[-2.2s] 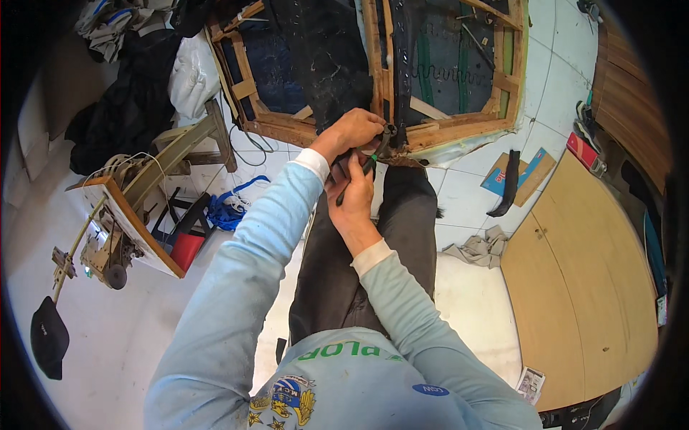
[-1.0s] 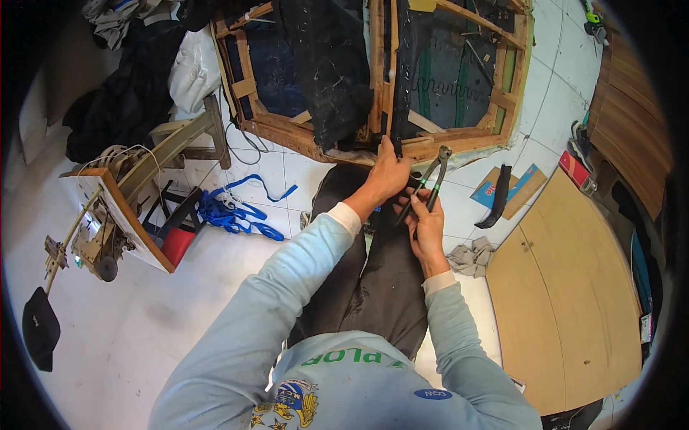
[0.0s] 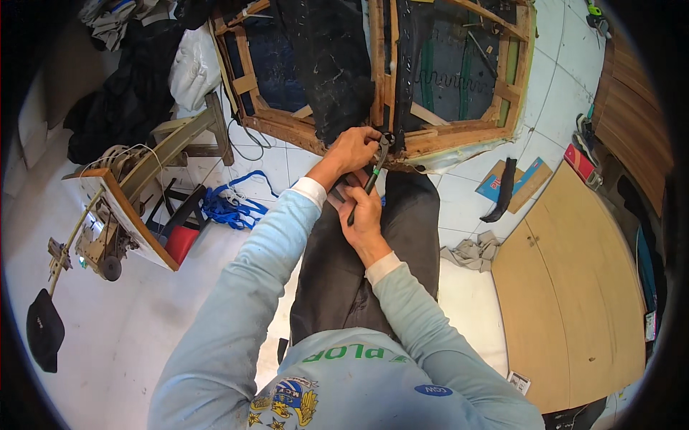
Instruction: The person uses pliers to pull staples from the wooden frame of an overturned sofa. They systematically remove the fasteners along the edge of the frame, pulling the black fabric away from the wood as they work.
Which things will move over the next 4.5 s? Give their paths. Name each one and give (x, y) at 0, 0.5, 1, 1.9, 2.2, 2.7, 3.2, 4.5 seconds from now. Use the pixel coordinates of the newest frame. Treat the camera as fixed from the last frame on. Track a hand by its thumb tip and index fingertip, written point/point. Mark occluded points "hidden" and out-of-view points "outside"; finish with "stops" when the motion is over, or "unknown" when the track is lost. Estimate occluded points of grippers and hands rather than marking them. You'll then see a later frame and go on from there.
black pliers with green bands: (370, 171) (366, 165) (367, 162) (440, 188) (457, 168) (397, 154) (373, 140) (387, 155)
left hand: (374, 142)/(377, 137) (372, 139)/(376, 136) (377, 134)/(382, 130) (399, 148)/(387, 124) (434, 128)/(392, 108) (384, 106)/(387, 111) (386, 111)/(385, 114) (392, 120)/(390, 118)
right hand: (348, 189)/(350, 163) (338, 179)/(346, 151) (339, 166)/(350, 147) (425, 210)/(429, 202) (442, 188)/(443, 172) (388, 185)/(379, 163) (353, 161)/(354, 130) (376, 178)/(372, 167)

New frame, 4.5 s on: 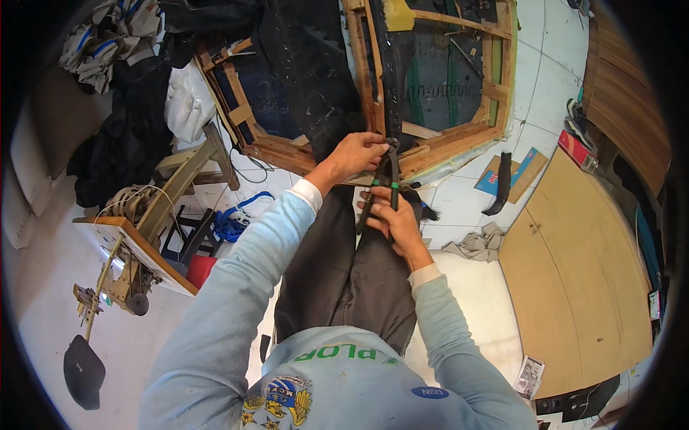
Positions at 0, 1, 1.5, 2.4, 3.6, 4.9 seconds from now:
black pliers with green bands: (385, 180) (366, 167) (428, 185) (365, 177) (372, 167) (397, 177)
left hand: (387, 146)/(385, 141) (384, 138)/(381, 136) (394, 150)/(384, 138) (388, 116)/(390, 119) (377, 146)/(379, 142) (334, 152)/(336, 145)
right hand: (377, 203)/(373, 192) (363, 161)/(348, 167) (412, 204)/(420, 206) (355, 195)/(349, 181) (355, 172)/(359, 183) (400, 201)/(387, 172)

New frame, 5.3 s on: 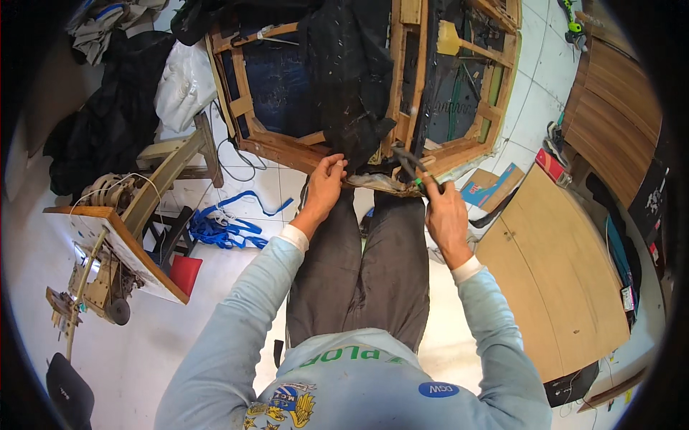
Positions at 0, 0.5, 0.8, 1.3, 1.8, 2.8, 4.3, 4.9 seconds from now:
black pliers with green bands: (418, 173) (429, 167) (435, 164) (448, 150) (413, 141) (439, 148) (396, 114) (400, 127)
left hand: (341, 158)/(343, 153) (337, 153)/(338, 147) (385, 152)/(380, 137) (424, 117)/(404, 100) (407, 99)/(403, 99) (420, 117)/(403, 110) (360, 129)/(361, 105) (393, 163)/(392, 142)
right hand: (435, 201)/(427, 172) (448, 194)/(439, 166) (446, 193)/(444, 165) (444, 171)/(439, 166) (417, 158)/(393, 139) (437, 169)/(435, 159) (384, 118)/(382, 102) (395, 124)/(376, 128)

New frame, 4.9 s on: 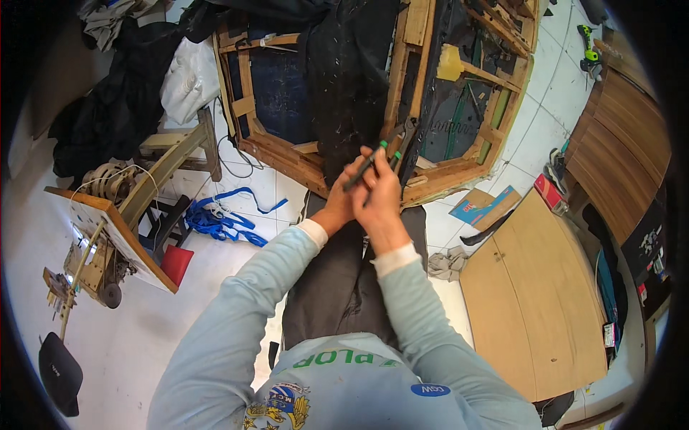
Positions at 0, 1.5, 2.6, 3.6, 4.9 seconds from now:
black pliers with green bands: (390, 152) (448, 133) (458, 129) (435, 143) (429, 151)
left hand: (380, 184)/(382, 163) (425, 95)/(406, 75) (432, 105)/(436, 123) (424, 116)/(435, 128) (424, 120)/(435, 130)
right hand: (386, 148)/(366, 150) (455, 158)/(433, 140) (483, 143)/(445, 136) (437, 169)/(429, 140) (424, 170)/(432, 145)

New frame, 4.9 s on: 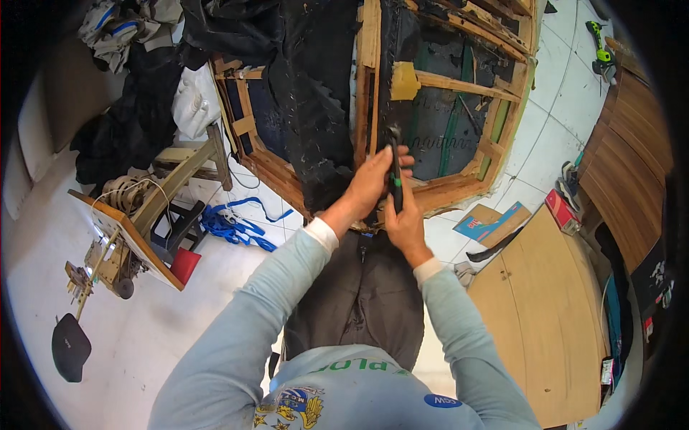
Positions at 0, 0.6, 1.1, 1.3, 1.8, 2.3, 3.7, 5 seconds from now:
black pliers with green bands: (396, 175) (443, 197) (401, 212) (393, 220) (385, 215) (398, 209) (360, 209) (403, 219)
left hand: (389, 145)/(407, 152) (389, 139)/(366, 94) (383, 175)/(365, 136) (384, 174)/(367, 142) (381, 187)/(382, 196) (383, 180)/(389, 191) (369, 190)/(367, 195) (383, 173)/(365, 177)
right hand: (391, 195)/(400, 169) (430, 215)/(438, 195) (392, 233)/(398, 211) (387, 243)/(388, 219) (393, 238)/(377, 212) (411, 210)/(389, 204) (348, 226)/(351, 209) (393, 238)/(395, 220)

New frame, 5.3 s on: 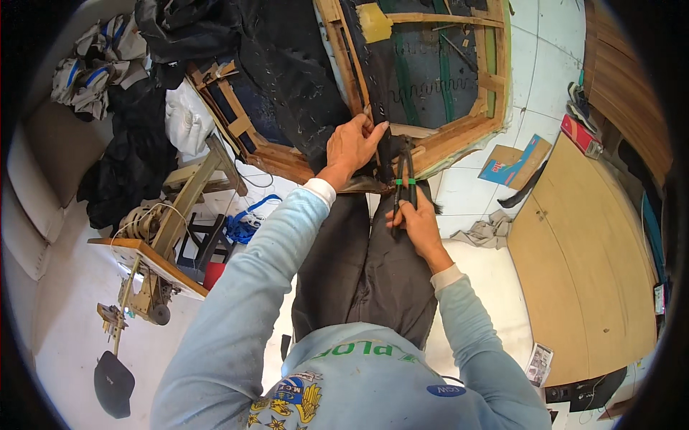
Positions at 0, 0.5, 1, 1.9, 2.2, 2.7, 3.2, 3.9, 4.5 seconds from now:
black pliers with green bands: (405, 181) (407, 162) (413, 153) (416, 170) (409, 174) (388, 186) (409, 169) (386, 188) (431, 186)
left hand: (385, 125)/(368, 133) (394, 134)/(401, 151) (397, 131)/(404, 145) (384, 133)/(374, 148) (389, 129)/(366, 133) (392, 149)/(379, 159) (395, 139)/(396, 154) (391, 155)/(384, 167) (383, 127)/(360, 133)
right hand: (403, 200)/(401, 182) (423, 170)/(398, 165) (432, 151)/(406, 158) (401, 187)/(404, 178) (395, 190)/(399, 181) (391, 201)/(377, 193) (430, 174)/(410, 165) (383, 207)/(382, 187) (417, 204)/(425, 185)

